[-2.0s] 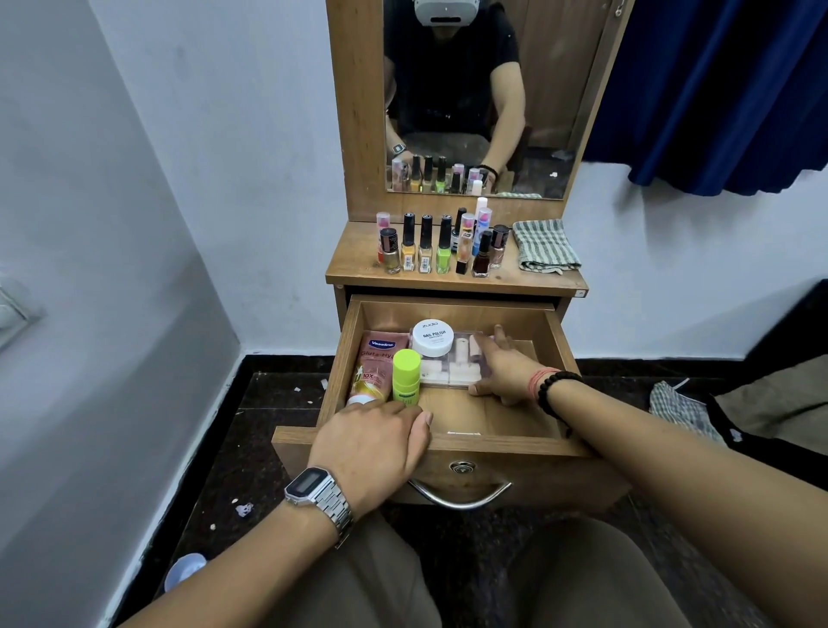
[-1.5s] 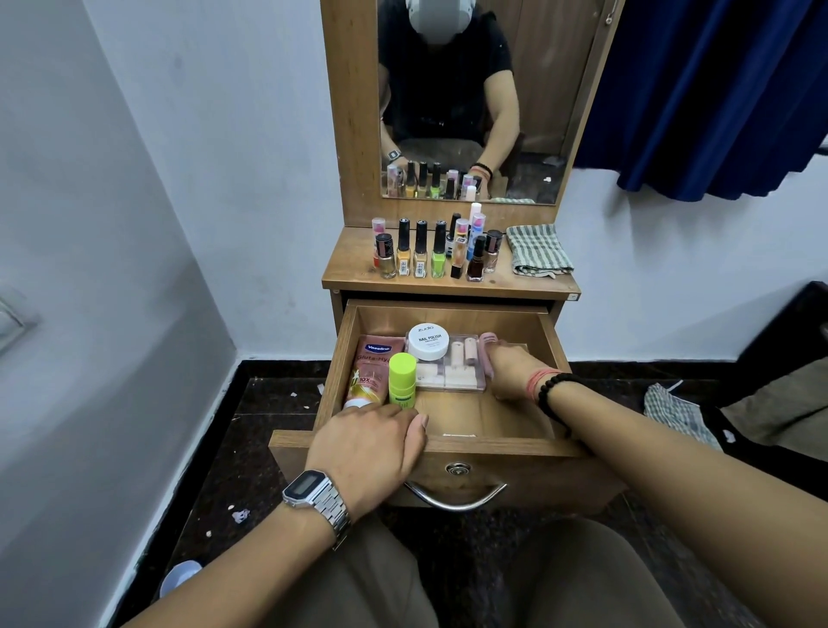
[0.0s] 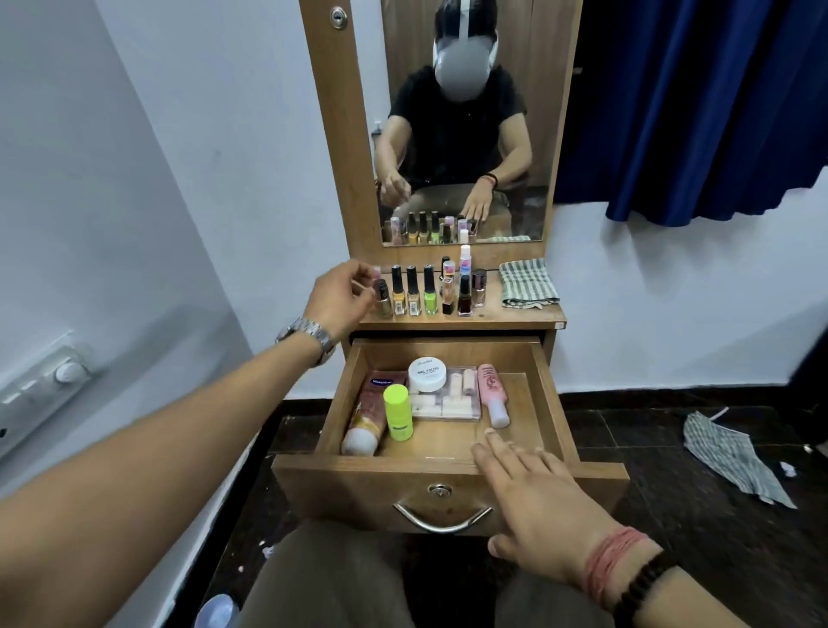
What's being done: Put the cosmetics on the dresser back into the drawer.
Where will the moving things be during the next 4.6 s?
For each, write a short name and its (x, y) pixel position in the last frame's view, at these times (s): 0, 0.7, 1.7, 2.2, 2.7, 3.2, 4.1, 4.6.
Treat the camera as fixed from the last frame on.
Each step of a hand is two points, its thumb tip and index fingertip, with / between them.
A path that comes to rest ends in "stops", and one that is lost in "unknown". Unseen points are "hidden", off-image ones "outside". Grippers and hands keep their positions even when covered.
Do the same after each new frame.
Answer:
yellow nail polish: (399, 294) (401, 295) (527, 365) stops
beige nail polish: (414, 295) (414, 295) (414, 295) (414, 295) (414, 295) (416, 294) (527, 380) (528, 384)
left hand: (374, 288)/(379, 277) (405, 268)/(407, 262) (537, 347)/(517, 338) (533, 353)/(518, 343) (488, 278)/(483, 281) (412, 269)/(414, 258) (526, 355)/(512, 349) (533, 370)/(519, 363)
right hand: (481, 530)/(465, 430) (485, 532)/(468, 429) (491, 512)/(473, 425) (492, 501)/(474, 425) (494, 503)/(474, 427) (491, 509)/(469, 427) (495, 528)/(474, 428) (492, 503)/(475, 426)

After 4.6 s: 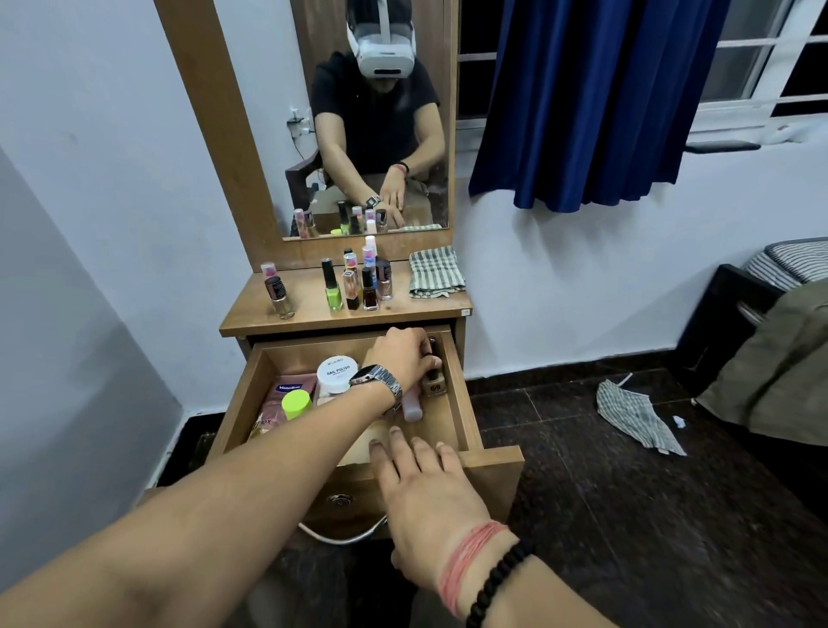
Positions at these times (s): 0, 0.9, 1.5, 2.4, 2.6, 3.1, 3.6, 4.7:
green nail polish: (333, 291) (333, 291) (325, 291) (437, 392) stops
brown lip balm tube: (351, 282) (351, 282) (351, 282) (351, 282) (351, 282) (350, 283) (350, 285) (351, 347)
left hand: (440, 360)/(426, 355) (310, 252)/(328, 239) (318, 265)/(319, 257) (447, 375)/(434, 367) (447, 373)/(434, 364) (355, 265)/(357, 262) (349, 276)/(356, 265) (348, 343)/(348, 333)
right hand: (391, 508)/(372, 428) (394, 527)/(368, 429) (399, 527)/(370, 428) (393, 513)/(371, 427) (394, 514)/(372, 428) (398, 524)/(370, 428) (394, 511)/(369, 429) (381, 512)/(378, 421)

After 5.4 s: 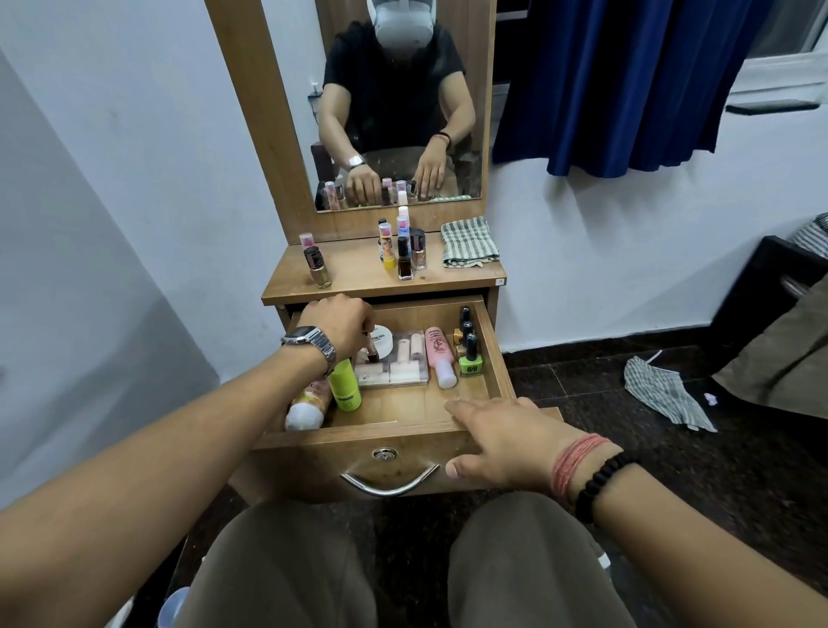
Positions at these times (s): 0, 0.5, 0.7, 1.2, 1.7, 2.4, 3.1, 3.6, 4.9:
brown lip balm tube: (371, 347) (363, 356) (363, 355) (375, 384) stops
dark red nail polish with black cap: (405, 262) (405, 262) (405, 262) (405, 262) (405, 262) (405, 262) (405, 364) (400, 390) (398, 390)
red lip balm tube: (307, 242) (307, 242) (307, 242) (307, 242) (307, 242) (307, 242) (307, 242) (307, 242) (279, 244)
left hand: (366, 333)/(369, 330) (362, 343)/(365, 335) (363, 344)/(367, 335) (380, 373)/(377, 363) (382, 378)/(381, 365) (399, 237)/(412, 219) (406, 350)/(412, 347) (402, 374)/(407, 369) (270, 230)/(273, 228)

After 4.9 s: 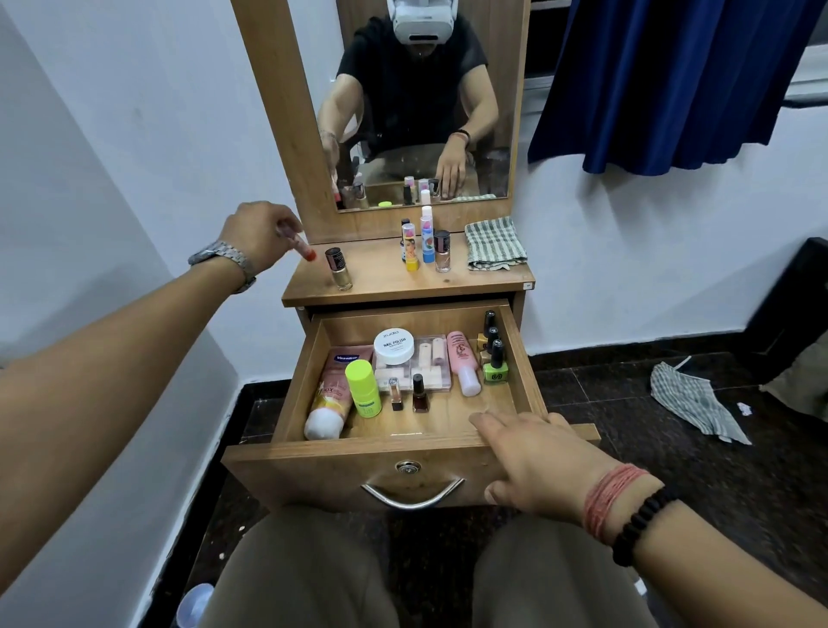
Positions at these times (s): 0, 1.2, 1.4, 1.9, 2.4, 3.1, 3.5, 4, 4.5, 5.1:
red lip balm tube: (300, 245) (443, 386) stops
yellow lip balm tube: (410, 247) (410, 247) (410, 247) (410, 247) (412, 243) (398, 405) (397, 405) (403, 406) stops
left hand: (292, 231)/(295, 228) (446, 366)/(450, 361) (453, 369)/(452, 355) (410, 227)/(417, 204) (406, 225)/(411, 217) (399, 397)/(412, 375) (391, 395)/(408, 376) (399, 319)/(405, 310) (441, 233)/(459, 215) (447, 249)/(455, 235)

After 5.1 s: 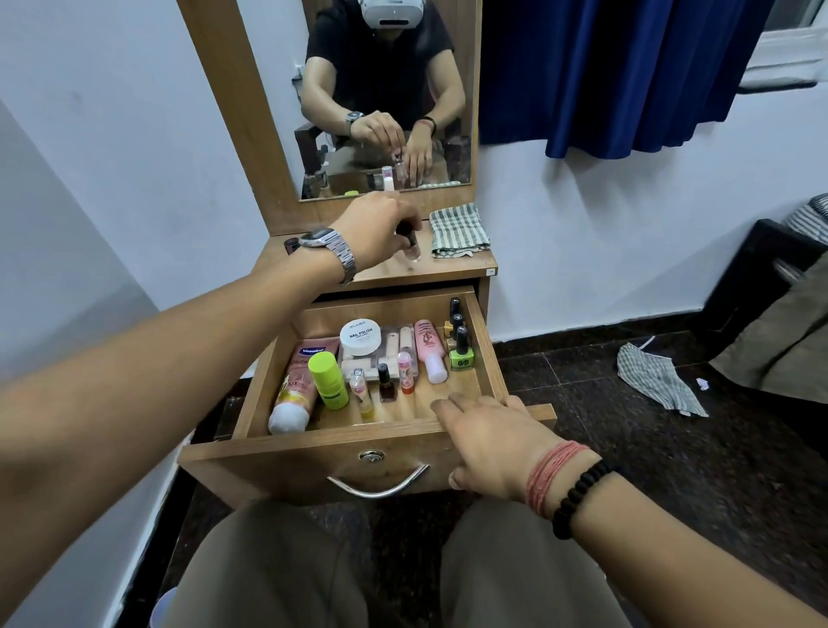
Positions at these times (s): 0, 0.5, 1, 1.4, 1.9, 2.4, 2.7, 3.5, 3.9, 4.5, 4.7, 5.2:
pale pink nail polish with dark cap: (409, 241) (398, 396) (392, 400) stops
blue lip balm tube: hidden hidden hidden hidden (393, 230) (403, 238) (428, 329) (418, 390) stops
dark nail polish with white cap: (383, 203) (383, 203) (383, 203) (383, 203) (383, 203) (383, 203) (383, 203) (383, 203) (383, 203) (399, 216) (400, 219) (455, 300)
left hand: (407, 237)/(415, 222) (391, 395)/(408, 377) (383, 393)/(404, 382) (378, 257)/(389, 240) (388, 215)/(403, 204) (407, 229)/(412, 218) (424, 315)/(435, 307) (417, 374)/(426, 368) (423, 296)/(426, 286) (390, 195)/(399, 192) (389, 199)/(397, 203) (456, 269)/(456, 267)
right hand: (445, 471)/(430, 402) (444, 474)/(431, 404) (445, 473)/(433, 407) (447, 473)/(429, 402) (449, 471)/(430, 399) (451, 473)/(432, 399) (450, 477)/(428, 398) (448, 477)/(431, 402) (453, 476)/(432, 401) (455, 453)/(434, 391) (457, 459)/(433, 391) (460, 470)/(431, 394)

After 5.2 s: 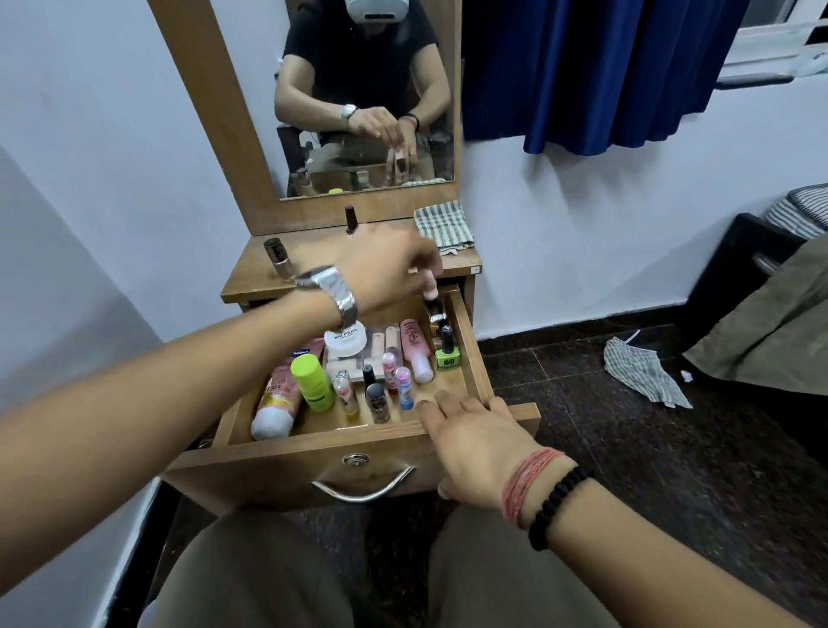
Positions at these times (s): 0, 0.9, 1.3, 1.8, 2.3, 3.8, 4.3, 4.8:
dark nail polish with white cap: (433, 300) (424, 383) stops
gold nail polish with dark cap: (279, 259) (279, 259) (279, 259) (285, 264) (442, 349) (446, 367) (448, 374) (448, 374)
left hand: (437, 268)/(438, 266) (429, 371)/(435, 367) (379, 280)/(381, 267) (289, 262)/(296, 247) (442, 343)/(451, 323) (449, 362)/(458, 349) (353, 221)/(359, 187) (351, 229)/(354, 223)

